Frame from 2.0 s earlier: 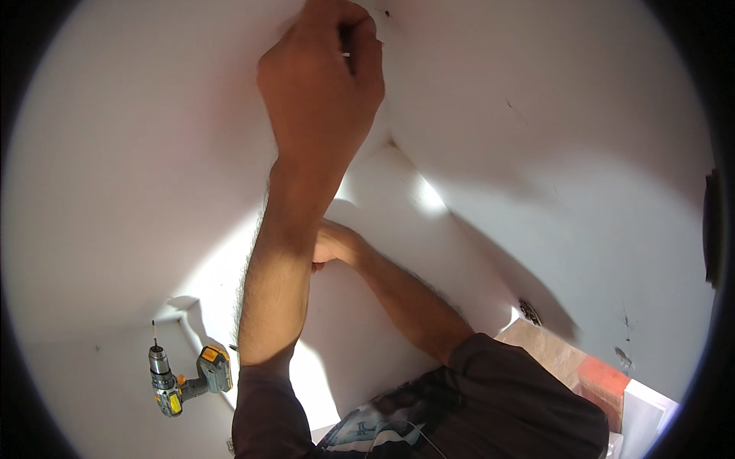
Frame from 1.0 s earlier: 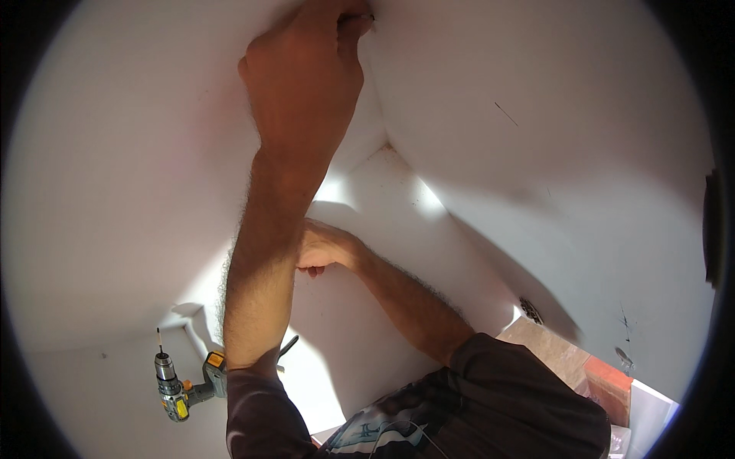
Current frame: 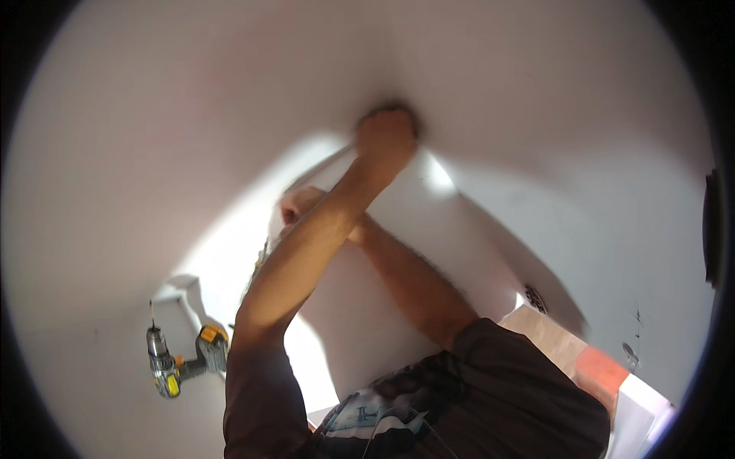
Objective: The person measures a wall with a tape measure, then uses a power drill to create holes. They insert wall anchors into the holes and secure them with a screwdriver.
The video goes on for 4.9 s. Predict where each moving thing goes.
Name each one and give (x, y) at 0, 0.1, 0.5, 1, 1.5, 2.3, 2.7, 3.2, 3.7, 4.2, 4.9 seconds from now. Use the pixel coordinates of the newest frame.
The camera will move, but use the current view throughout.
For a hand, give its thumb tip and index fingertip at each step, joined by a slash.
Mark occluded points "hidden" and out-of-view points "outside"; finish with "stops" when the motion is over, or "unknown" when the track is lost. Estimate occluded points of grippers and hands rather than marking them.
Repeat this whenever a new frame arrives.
thin wooden toothpick: hidden hidden (267, 295) (267, 295) (267, 295) (267, 295) (267, 295) (267, 295) (267, 295) (267, 295) (249, 281)
left hand: (394, 135)/(392, 138) (394, 137)/(394, 139) (406, 122)/(405, 116) (292, 175)/(274, 173) (231, 226)/(224, 219) (231, 224)/(252, 239) (225, 224)/(252, 227) (228, 224)/(243, 223) (232, 225)/(237, 221) (236, 295)/(230, 290) (240, 291)/(233, 292)
right hand: (283, 230)/(291, 227) (284, 231)/(292, 226) (288, 230)/(298, 222) (295, 175)/(297, 180) (266, 186)/(257, 184) (251, 223)/(245, 223) (248, 217)/(242, 217) (252, 213)/(252, 214) (247, 213)/(252, 213) (296, 252)/(292, 251) (267, 269)/(267, 263)

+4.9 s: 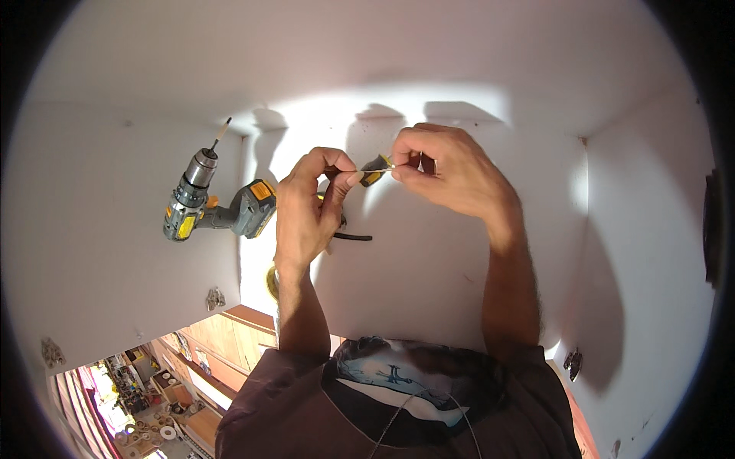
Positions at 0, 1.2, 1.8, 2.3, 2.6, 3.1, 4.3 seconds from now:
thin wooden toothpick: (376, 171) (379, 162) (412, 137) (382, 153) (392, 157) (389, 150) (409, 143)
left hand: (353, 174)/(345, 169) (379, 166)/(369, 155) (392, 163)/(391, 140) (380, 154)/(377, 145) (383, 158)/(386, 151) (386, 149)/(377, 141) (386, 151)/(379, 146)
right hand: (404, 173)/(408, 168) (409, 156)/(409, 151) (410, 133)/(419, 132) (409, 154)/(413, 154) (408, 159)/(415, 158) (415, 143)/(417, 138) (421, 147)/(425, 140)

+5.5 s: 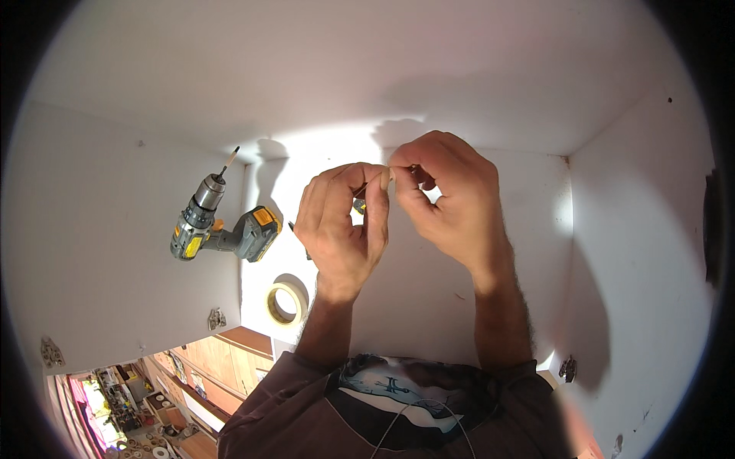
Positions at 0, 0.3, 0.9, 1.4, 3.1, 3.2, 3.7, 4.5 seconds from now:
thin wooden toothpick: (390, 171) (389, 168) (373, 180) (389, 175) (368, 187) (364, 192) (367, 190) (374, 183)
left hand: (379, 177)/(375, 173) (380, 178)/(377, 166) (378, 179)/(371, 175) (378, 178)/(367, 175) (360, 185)/(348, 185) (361, 185)/(348, 186) (356, 185)/(344, 187) (366, 185)/(356, 183)
right hand: (402, 169)/(408, 169) (402, 158)/(408, 159) (410, 176)/(415, 175) (410, 168)/(414, 166) (384, 181)/(397, 178) (380, 181)/(395, 173) (379, 184)/(390, 180) (392, 173)/(398, 175)

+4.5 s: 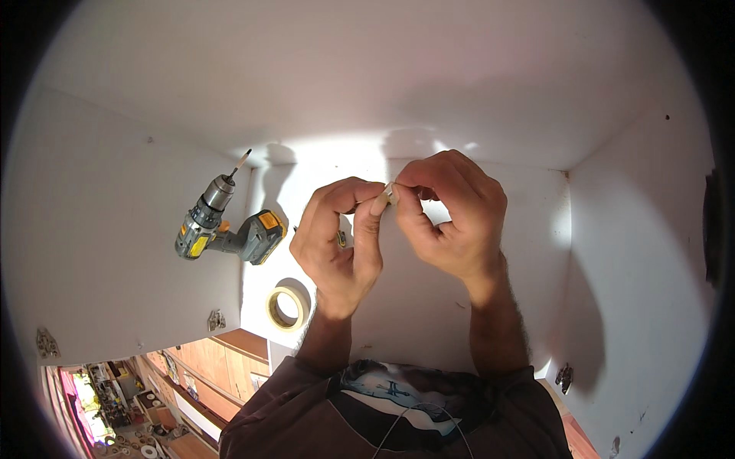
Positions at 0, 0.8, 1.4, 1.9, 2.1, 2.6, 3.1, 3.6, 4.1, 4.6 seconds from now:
thin wooden toothpick: (386, 192) (369, 194) (368, 188) (384, 190) (386, 191) (391, 195) (396, 198) stops
short toothpick piece: hidden hidden hidden hidden (416, 183) (471, 157) (531, 131) (544, 128) (545, 134) (631, 120)
left hand: (378, 193)/(369, 190) (375, 193)/(371, 189) (382, 187)/(374, 187) (382, 191)/(372, 191) (386, 186)/(382, 180) (434, 167)/(426, 151) (523, 136)/(519, 124) (523, 149)/(536, 130) (533, 138)/(532, 126) (620, 116)/(615, 110)
right hand: (404, 183)/(410, 184) (399, 199)/(401, 197) (403, 189)/(409, 181) (410, 175)/(411, 173) (424, 166)/(422, 167) (485, 147)/(480, 142) (539, 137)/(541, 133) (548, 138)/(554, 138) (568, 166)/(559, 133) (620, 185)/(631, 155)

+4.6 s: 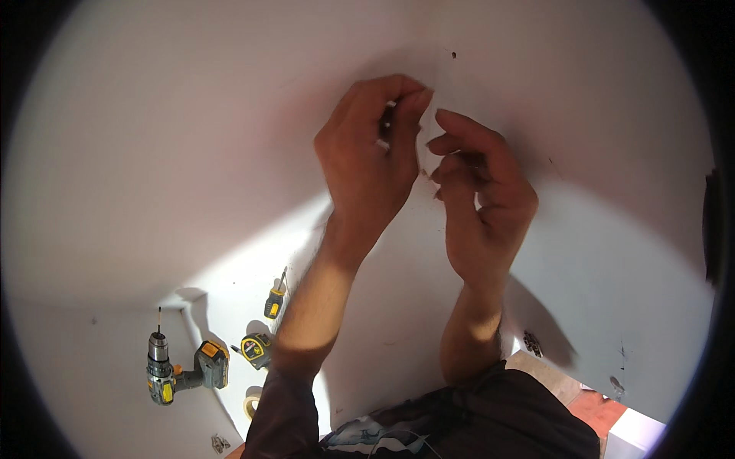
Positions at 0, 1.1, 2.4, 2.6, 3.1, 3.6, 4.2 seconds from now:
short toothpick piece: (433, 91) hidden hidden hidden (445, 64) (450, 59) (450, 55)
left hand: (418, 97)/(410, 95) (419, 61)/(437, 59) (415, 66)/(442, 58) (420, 61)/(444, 54) (436, 77)/(437, 75) (450, 64)/(445, 69) (446, 65)/(440, 62)
right hand: (451, 167)/(442, 131) (453, 180)/(439, 167) (458, 176)/(442, 163) (462, 175)/(446, 161) (471, 177)/(460, 160) stops

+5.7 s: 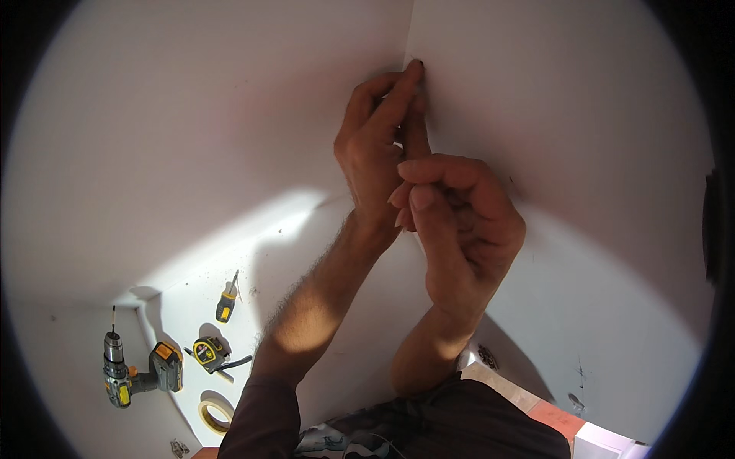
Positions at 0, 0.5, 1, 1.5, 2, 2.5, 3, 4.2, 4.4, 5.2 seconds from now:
clear plastic shelf pin: hidden hidden hidden (248, 300) (288, 214) (404, 67) (410, 66) (423, 69) (425, 68) (417, 69)
left hand: (416, 101)/(421, 67) (423, 110)/(419, 73) (258, 237)/(254, 226) (260, 299)/(251, 289) (278, 217)/(277, 208) (397, 69)/(392, 61) (399, 70)/(391, 60) (413, 70)/(407, 72) (415, 68)/(411, 68) (400, 82)/(401, 68)
right hand: (425, 185)/(411, 167) (430, 187)/(421, 168) (452, 181)/(429, 153) (448, 185)/(428, 152) (414, 236)/(399, 217) (424, 291)/(417, 270) (409, 287)/(406, 275) (381, 313)/(371, 286) (382, 313)/(375, 281) (402, 299)/(395, 266)

